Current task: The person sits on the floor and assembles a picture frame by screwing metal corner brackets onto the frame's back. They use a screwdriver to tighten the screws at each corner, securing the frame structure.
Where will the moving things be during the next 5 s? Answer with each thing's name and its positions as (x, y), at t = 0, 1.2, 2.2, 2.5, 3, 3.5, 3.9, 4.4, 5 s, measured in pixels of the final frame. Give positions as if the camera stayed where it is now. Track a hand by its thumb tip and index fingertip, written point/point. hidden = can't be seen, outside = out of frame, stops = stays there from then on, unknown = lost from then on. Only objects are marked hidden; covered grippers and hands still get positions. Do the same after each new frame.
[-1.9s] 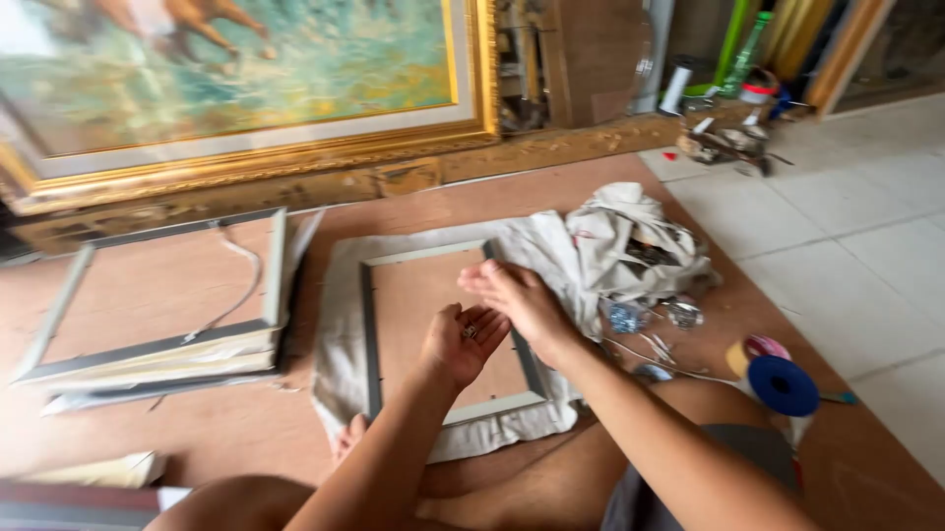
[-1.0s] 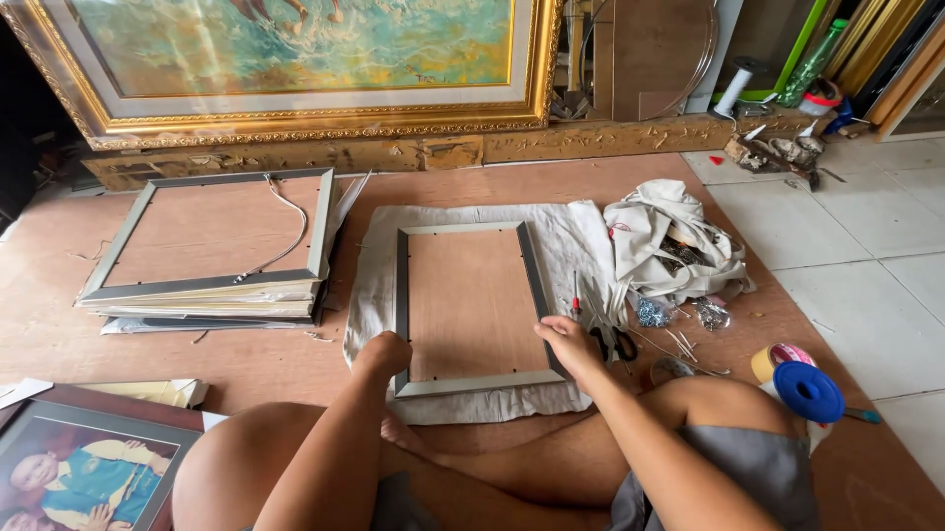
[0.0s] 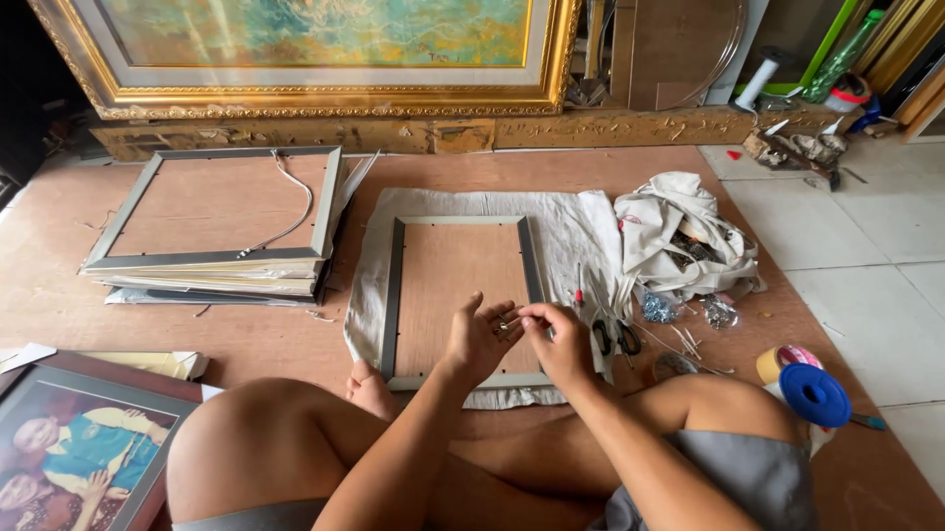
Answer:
small metal bracket with screw: (502, 326) (521, 317) (513, 311) stops
left hand: (478, 292)/(511, 305) (495, 322)/(507, 311) (510, 312)/(510, 304) (510, 306)/(507, 302) (511, 314)/(511, 308) stops

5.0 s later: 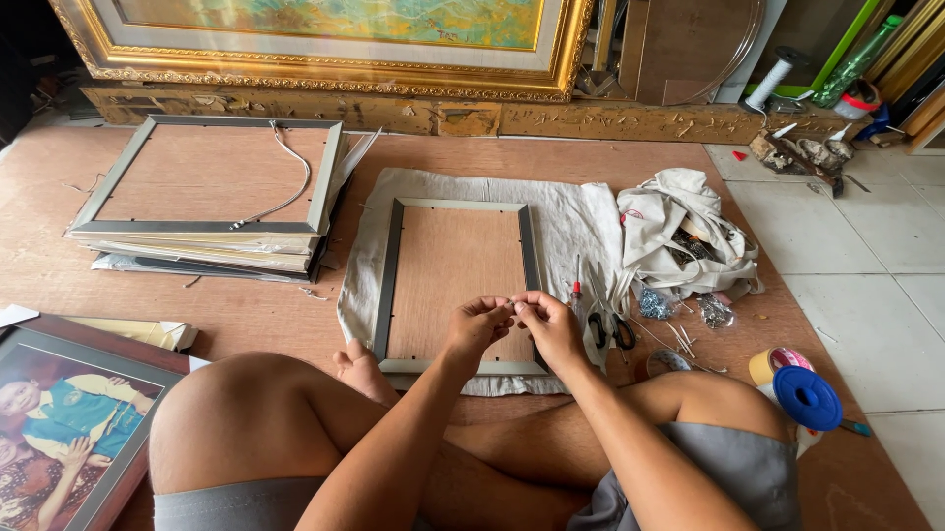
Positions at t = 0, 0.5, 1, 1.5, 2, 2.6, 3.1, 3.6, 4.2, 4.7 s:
right hand: (518, 304)/(513, 298) (522, 303)/(514, 298) (520, 304)/(511, 299) (520, 304)/(511, 298) (514, 308)/(515, 306) (521, 307)/(515, 315) (520, 307)/(515, 315) (517, 310)/(516, 320) (516, 312)/(515, 323) (524, 303)/(515, 329)

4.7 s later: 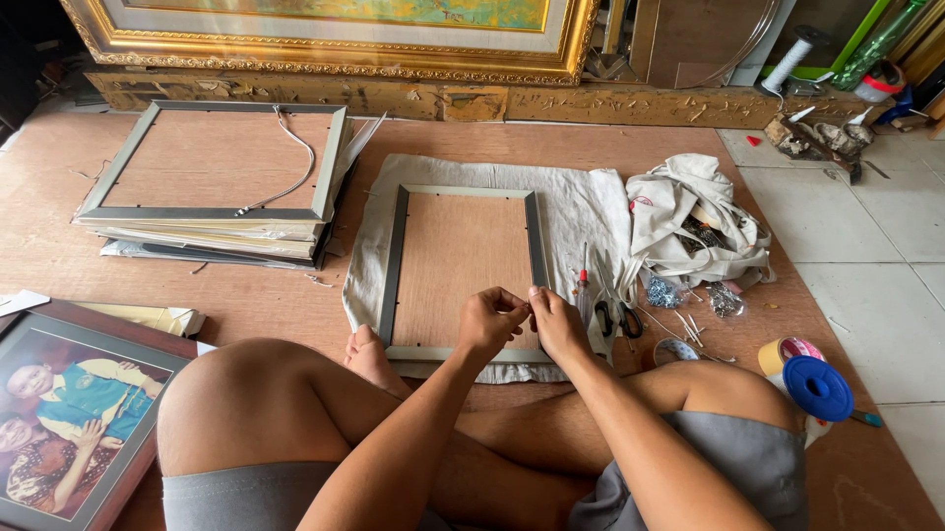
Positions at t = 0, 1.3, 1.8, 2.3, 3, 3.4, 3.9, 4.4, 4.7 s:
screwdriver with red collar: (583, 277) (583, 277) (583, 277) (583, 277) (570, 251) (562, 242) (552, 249) stops
small metal bracket with screw: (529, 304) (523, 303) (510, 297) (507, 292) (522, 301) stops
left hand: (525, 312)/(523, 310) (518, 308)/(520, 305) (509, 302)/(507, 294) (507, 297)/(507, 293) (516, 301)/(519, 299) stops
right hand: (533, 291)/(524, 317) (526, 302)/(527, 313) (535, 305)/(539, 298) (525, 314)/(531, 307) (590, 252)/(594, 240) (579, 223)/(577, 201) (563, 237)/(561, 217) stops

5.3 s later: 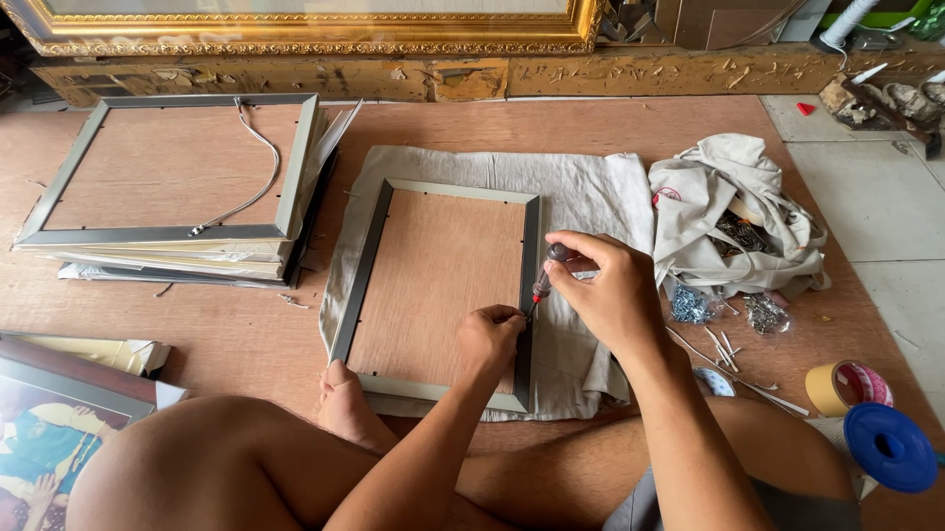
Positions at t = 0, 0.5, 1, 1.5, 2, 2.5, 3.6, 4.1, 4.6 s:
screwdriver with red collar: (543, 285) (544, 288) (546, 300) stops
right hand: (554, 264)/(552, 238) (551, 271)/(553, 253) (551, 281)/(560, 291) (575, 312)/(545, 296) (550, 280)/(589, 299) (541, 269)/(562, 279) (539, 282)/(564, 305) (563, 291)/(574, 318) (556, 291)/(571, 308)

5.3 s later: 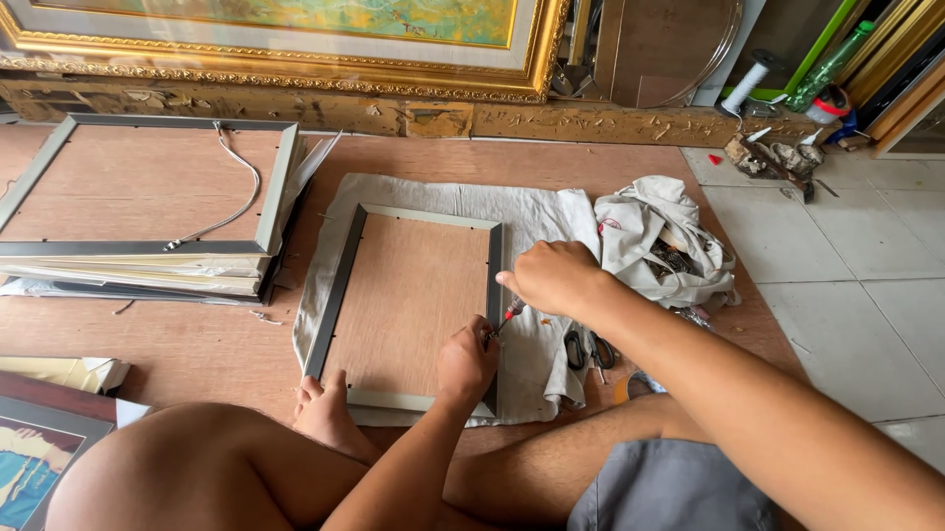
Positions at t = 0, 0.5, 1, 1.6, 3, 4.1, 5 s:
small metal bracket with screw: (492, 333) (492, 332) (489, 338) (491, 337) (486, 353) stops
left hand: (494, 343)/(488, 336) (493, 343)/(489, 335) (495, 344)/(490, 338) (495, 346)/(486, 341) (499, 384)/(495, 347) stops
right hand: (505, 281)/(532, 289) (512, 287)/(526, 297) (508, 282)/(531, 302) (515, 315)/(527, 317) (530, 313)/(543, 327) (507, 327)/(501, 328) (516, 311)/(499, 311)

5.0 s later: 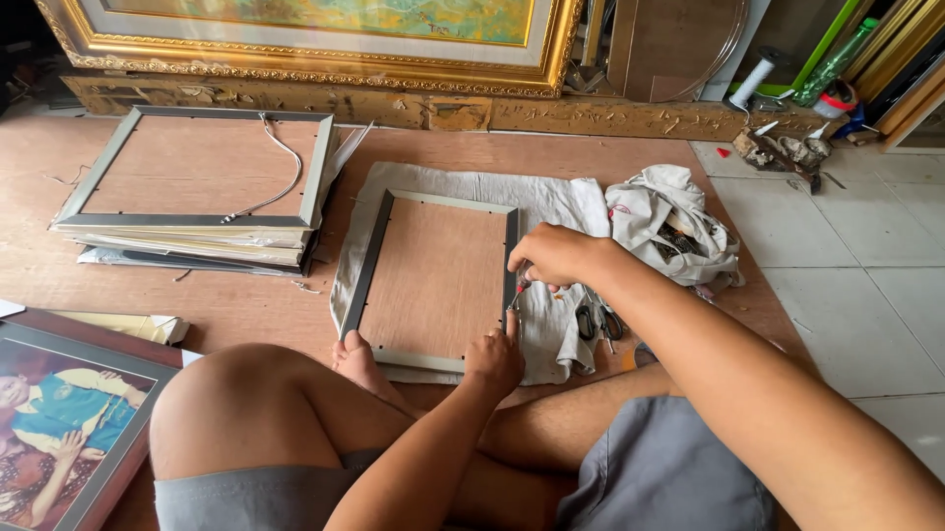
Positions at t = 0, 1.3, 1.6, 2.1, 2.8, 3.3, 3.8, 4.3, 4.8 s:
right hand: (531, 275)/(516, 277) (536, 266)/(540, 278) (518, 281)/(525, 289) (549, 283)/(543, 285) (538, 283)/(523, 259) (511, 272)/(520, 287) (532, 257)/(526, 268) (524, 269)/(530, 281) (539, 286)/(531, 288)

